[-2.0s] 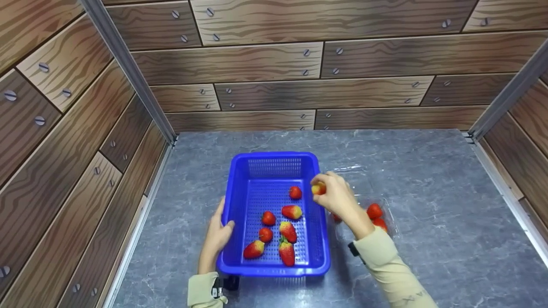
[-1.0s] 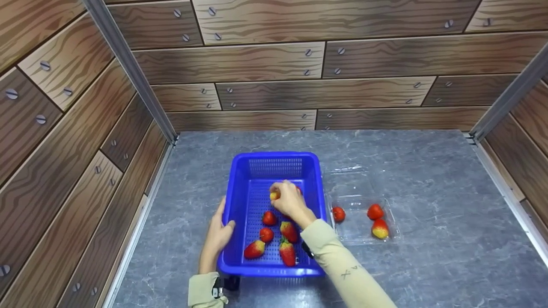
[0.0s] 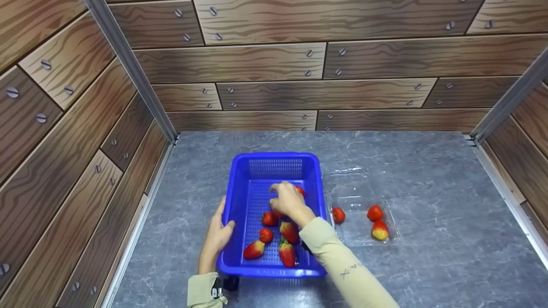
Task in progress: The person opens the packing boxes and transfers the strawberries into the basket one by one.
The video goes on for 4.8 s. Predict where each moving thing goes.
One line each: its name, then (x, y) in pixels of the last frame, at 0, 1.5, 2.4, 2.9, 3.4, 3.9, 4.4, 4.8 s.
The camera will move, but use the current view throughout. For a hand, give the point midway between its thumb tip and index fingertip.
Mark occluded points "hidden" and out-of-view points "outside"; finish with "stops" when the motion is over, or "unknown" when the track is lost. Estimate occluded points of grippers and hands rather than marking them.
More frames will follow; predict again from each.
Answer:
small red strawberry: (338, 215) (338, 215) (340, 217) (341, 216) (343, 206) (340, 193) (315, 181) (293, 185)
right hand: (279, 198) (343, 198) (343, 221) (344, 220) (345, 210) (340, 197) (317, 186) (296, 189)

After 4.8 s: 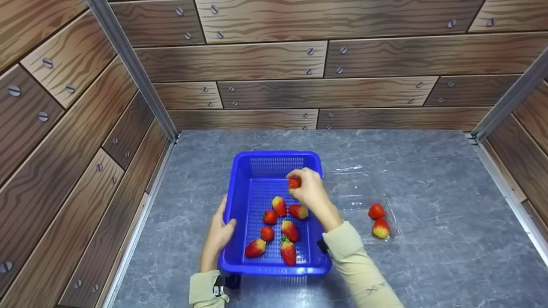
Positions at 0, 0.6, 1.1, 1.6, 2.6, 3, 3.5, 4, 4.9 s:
small red strawberry: (295, 183) (269, 190) (260, 202) stops
right hand: (297, 188) (275, 194) (267, 205) (266, 207) (267, 199) (276, 186) (311, 178) (350, 187) (374, 215)

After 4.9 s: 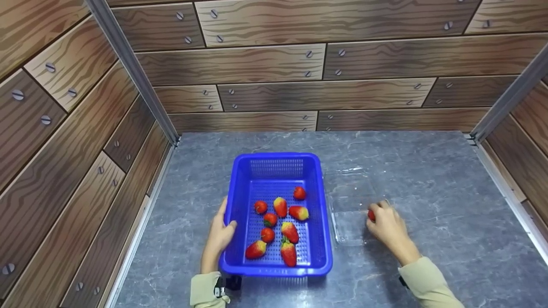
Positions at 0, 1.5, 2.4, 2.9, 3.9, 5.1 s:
small red strawberry: (372, 214) (362, 210) (321, 204) (288, 212) (254, 222) (258, 226)
right hand: (374, 216) (362, 212) (322, 206) (293, 215) (262, 224) (268, 205)

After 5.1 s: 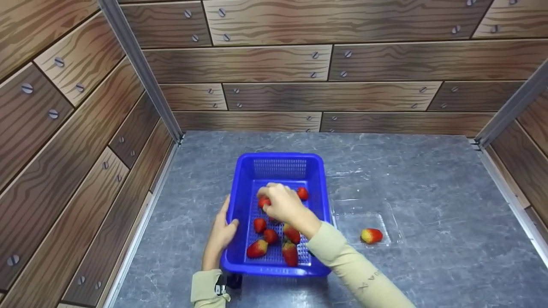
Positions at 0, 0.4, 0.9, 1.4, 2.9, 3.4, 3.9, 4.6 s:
plump red strawberry with yellow top: (371, 235) (371, 235) (371, 235) (371, 235) (357, 237) (350, 236) (349, 229) (349, 202)
right hand: (270, 204) (283, 194) (313, 190) (348, 203) (362, 240) (354, 239) (353, 232) (351, 205)

